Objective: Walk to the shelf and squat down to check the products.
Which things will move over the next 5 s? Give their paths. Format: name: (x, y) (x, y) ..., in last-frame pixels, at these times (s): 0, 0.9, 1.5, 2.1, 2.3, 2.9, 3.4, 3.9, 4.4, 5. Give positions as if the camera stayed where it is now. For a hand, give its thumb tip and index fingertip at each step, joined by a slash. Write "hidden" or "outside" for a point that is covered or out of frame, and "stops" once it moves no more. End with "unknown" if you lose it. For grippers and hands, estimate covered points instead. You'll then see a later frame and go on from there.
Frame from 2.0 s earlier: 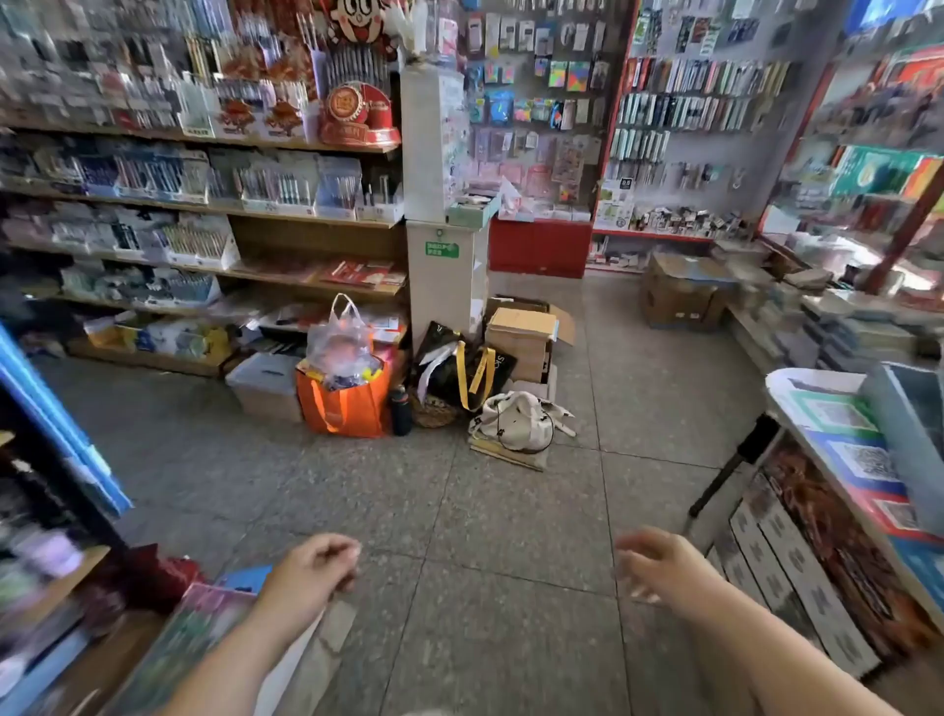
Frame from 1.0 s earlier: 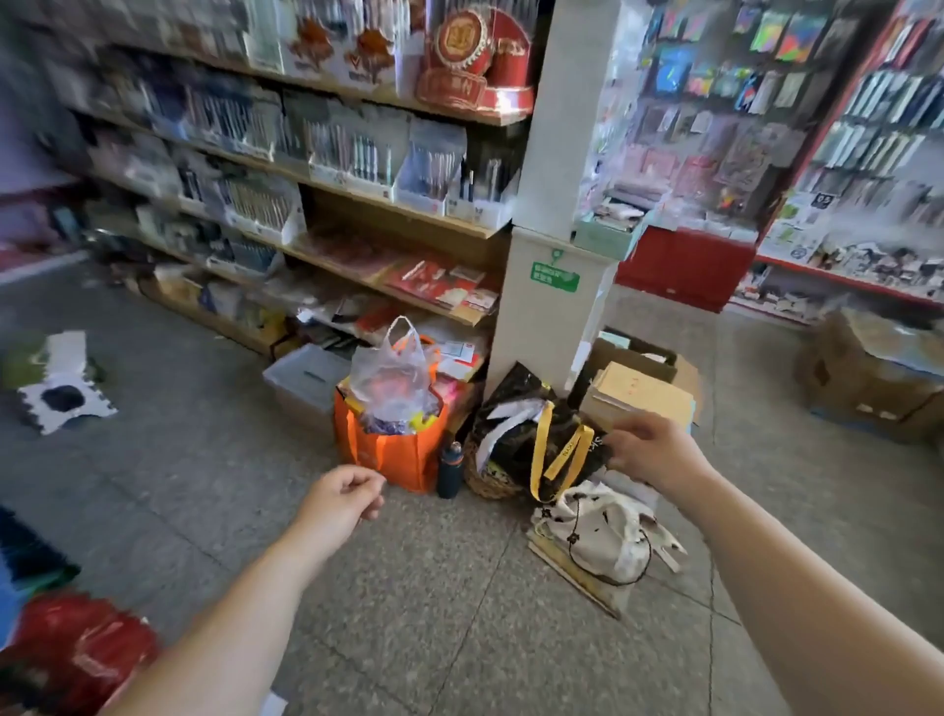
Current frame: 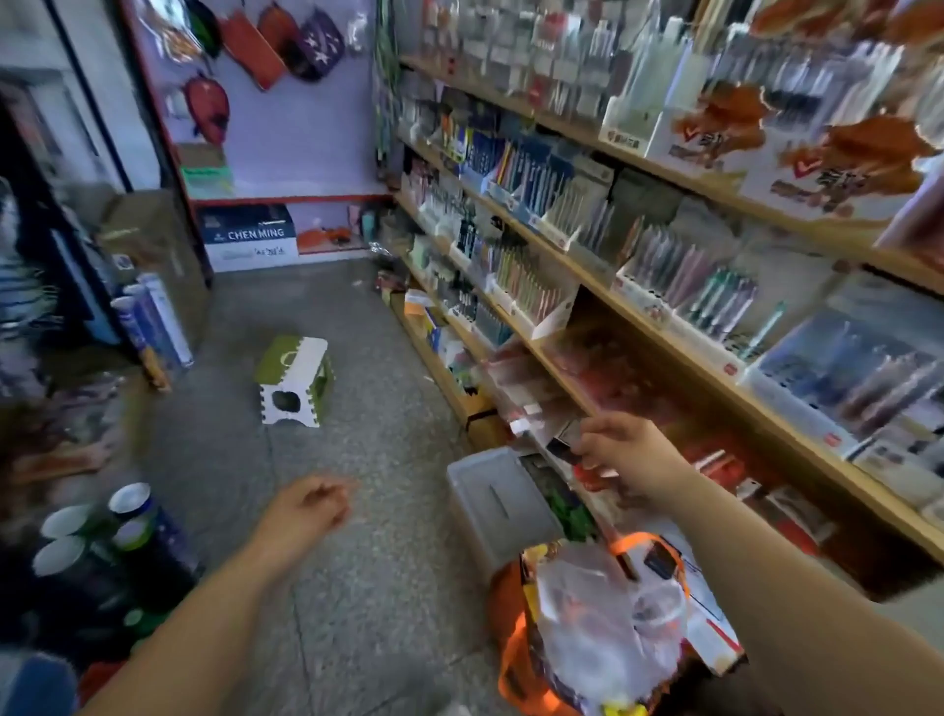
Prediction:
left hand: (345, 486)/(356, 485) (148, 271)/(159, 265) (67, 224)/(76, 213) outside outside outside (55, 261)/(61, 249) (110, 351)/(110, 342) (103, 426)/(105, 415) (120, 396)/(123, 388)
right hand: (577, 439)/(571, 430) (294, 229)/(287, 230) (167, 179)/(162, 181) (17, 176)/(14, 183) outside outside outside (76, 326)/(73, 319) (56, 396)/(56, 400) (70, 360)/(68, 365)

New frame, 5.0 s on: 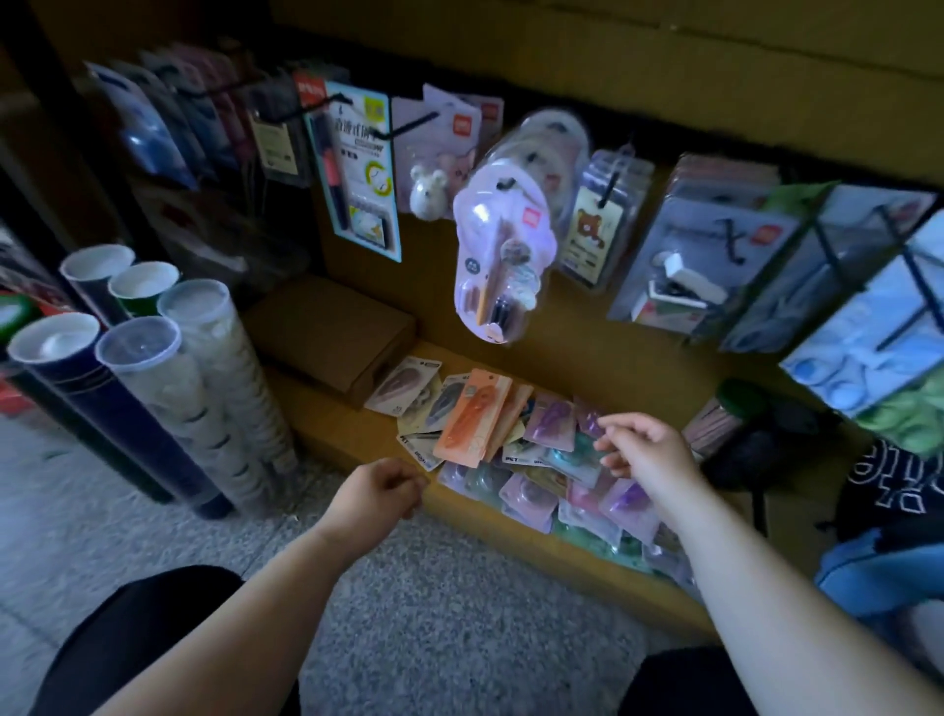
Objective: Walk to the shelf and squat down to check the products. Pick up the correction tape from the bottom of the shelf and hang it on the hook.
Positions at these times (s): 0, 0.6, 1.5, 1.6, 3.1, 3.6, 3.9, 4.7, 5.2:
white correction tape pack: hidden hidden (723, 522) (723, 522) hidden (730, 553) (727, 548) (722, 548) (772, 478)
white correction tape pack: hidden hidden hidden hidden (692, 521) (692, 521) (690, 527) (684, 518) (716, 475)
left hand: (420, 475)/(431, 485) (439, 515)/(460, 526) (453, 434)/(452, 426) (460, 436)/(453, 421) unknown
right hand: (607, 427)/(588, 421) (669, 532)/(647, 526) (615, 443)/(615, 447) (633, 441)/(635, 447) unknown

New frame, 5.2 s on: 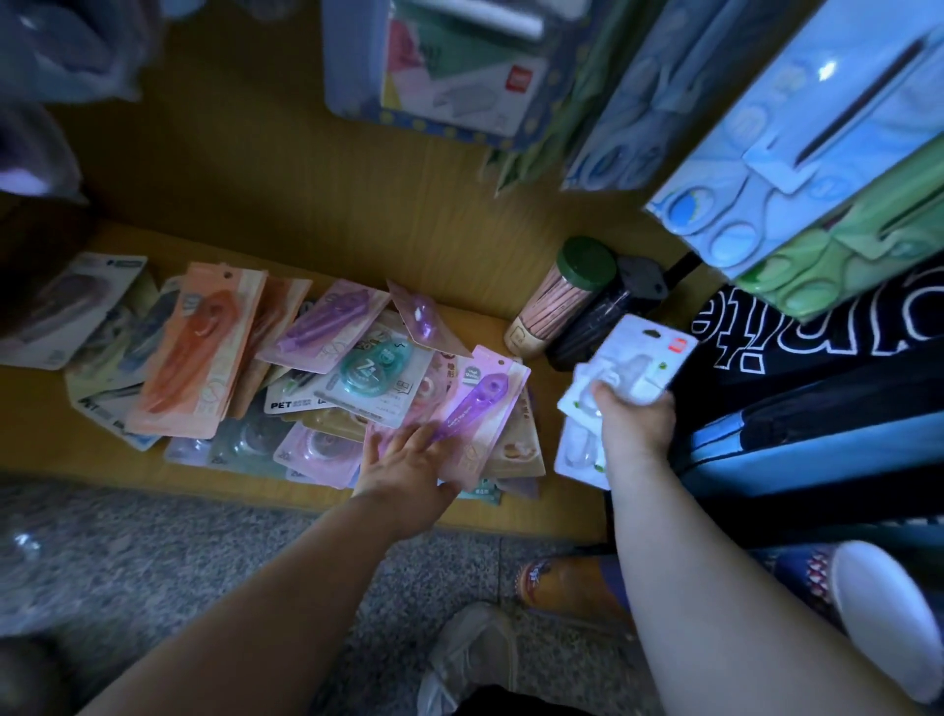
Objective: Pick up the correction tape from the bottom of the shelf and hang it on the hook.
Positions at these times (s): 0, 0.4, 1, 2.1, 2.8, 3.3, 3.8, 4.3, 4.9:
white correction tape pack: (631, 369) (502, 379) (473, 387) (766, 522) hidden hidden hidden hidden hidden
white correction tape pack: (584, 446) (464, 427) (454, 432) hidden hidden hidden hidden hidden hidden
purple correction tape on pink card: (475, 409) (476, 349) hidden (503, 304) hidden hidden hidden hidden hidden
left hand: (461, 471)/(458, 418) (447, 438)/(434, 391) (450, 451)/(409, 396) (638, 659)/(579, 467) unknown
right hand: (587, 383)/(619, 386) (480, 371)/(481, 377) (467, 382)/(477, 392) (612, 427)/(643, 404) unknown

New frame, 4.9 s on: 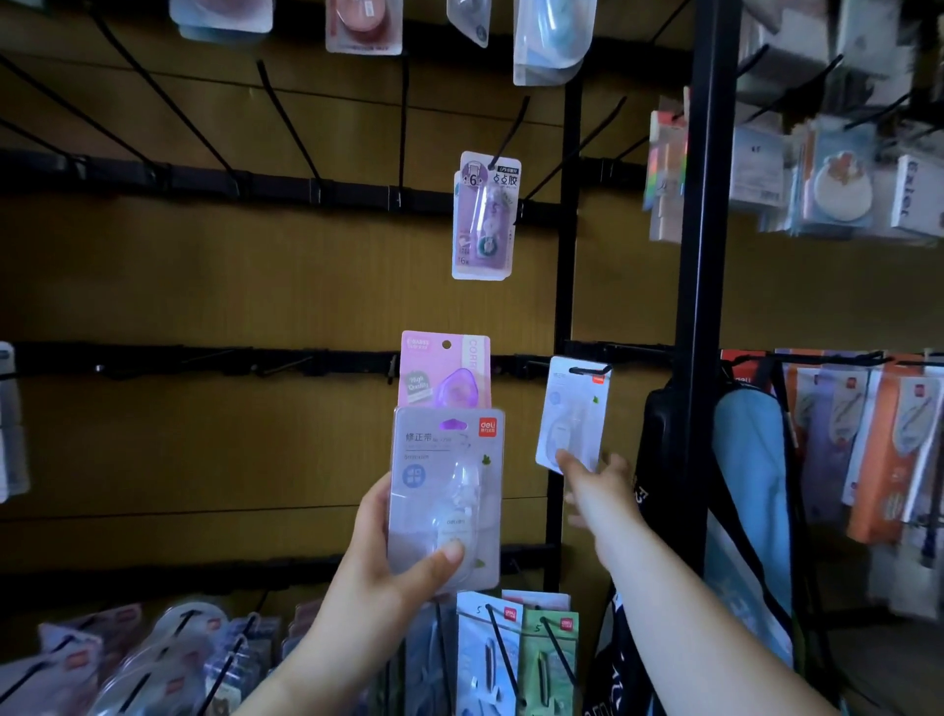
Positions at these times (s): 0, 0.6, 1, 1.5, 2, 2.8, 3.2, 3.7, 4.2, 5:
white correction tape pack: (447, 499) (470, 510) (497, 503) (612, 430) (600, 427) (560, 410) (573, 405) stops
purple correction tape on pink card: (445, 381) (473, 384) (458, 398) (478, 460) (490, 459) (473, 464) (492, 449) (513, 484) (496, 472) (501, 482)
left hand: (474, 525)/(422, 467) (501, 541)/(459, 472) (443, 505)/(466, 485) (444, 528)/(466, 511) (455, 524)/(477, 507) (435, 525)/(455, 505) (451, 514)/(473, 495) (477, 544)/(495, 530) (461, 535)/(485, 529) (465, 544)/(485, 539)
right hand: (559, 446)/(594, 445) (501, 469)/(504, 481) (530, 467)/(529, 481) (649, 411)/(648, 418) (647, 408)/(640, 419) (583, 402)/(591, 417) (547, 427)/(535, 446) (542, 496)/(540, 505) (526, 436)/(519, 436) (534, 447)/(528, 449)

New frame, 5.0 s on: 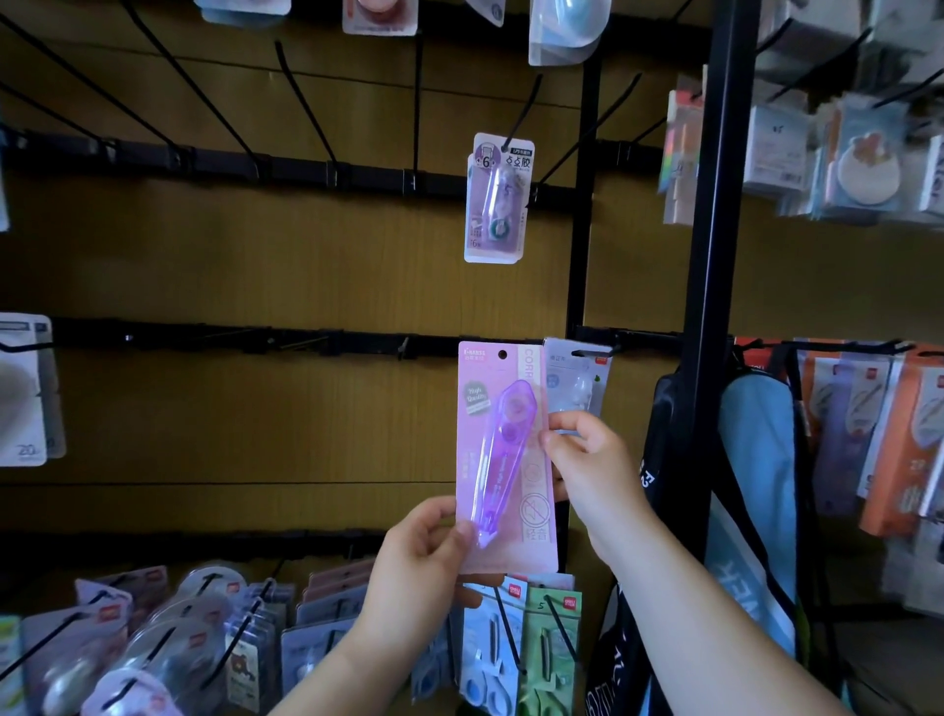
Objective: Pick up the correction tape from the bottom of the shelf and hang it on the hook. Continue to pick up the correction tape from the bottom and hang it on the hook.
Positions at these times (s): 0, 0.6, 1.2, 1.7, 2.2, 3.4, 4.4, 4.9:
purple correction tape on pink card: (504, 456) (545, 446) (501, 456) (474, 419) (451, 412) stops
left hand: (468, 514)/(486, 510) (534, 499)/(552, 488) (481, 506)/(494, 499) (453, 467)/(451, 469) (415, 523)/(418, 531) outside outside outside
right hand: (539, 425)/(532, 425) (584, 414)/(571, 407) (543, 423)/(535, 421) (519, 409)/(508, 405) (512, 468)/(515, 454) outside outside outside

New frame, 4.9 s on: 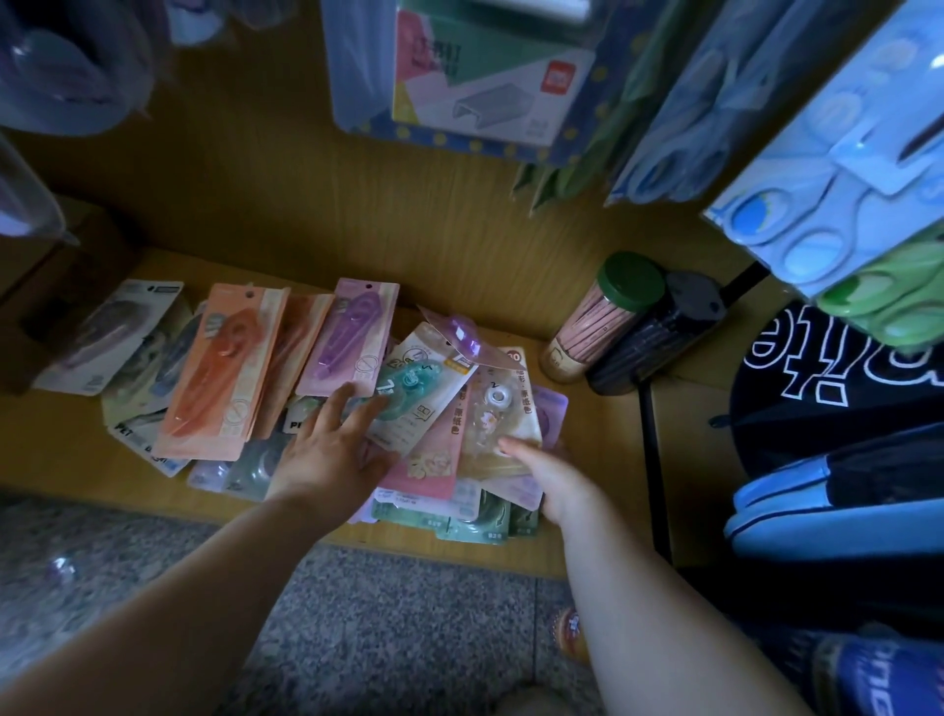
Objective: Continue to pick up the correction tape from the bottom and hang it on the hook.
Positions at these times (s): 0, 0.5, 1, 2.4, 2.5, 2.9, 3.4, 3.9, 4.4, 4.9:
beige correction tape pack: (499, 415) (587, 405) (568, 430) hidden hidden hidden hidden hidden hidden hidden
pink correction tape on lilac card: (541, 437) (644, 437) (659, 475) hidden hidden hidden hidden hidden hidden hidden
bunch of green correction tape packs: (491, 517) (570, 516) (537, 656) hidden hidden hidden hidden hidden hidden hidden
left hand: (391, 444)/(387, 379) (395, 443)/(383, 373) (482, 495)/(437, 417) unknown
right hand: (489, 443)/(490, 439) (583, 442)/(595, 426) (569, 495)/(586, 461) unknown

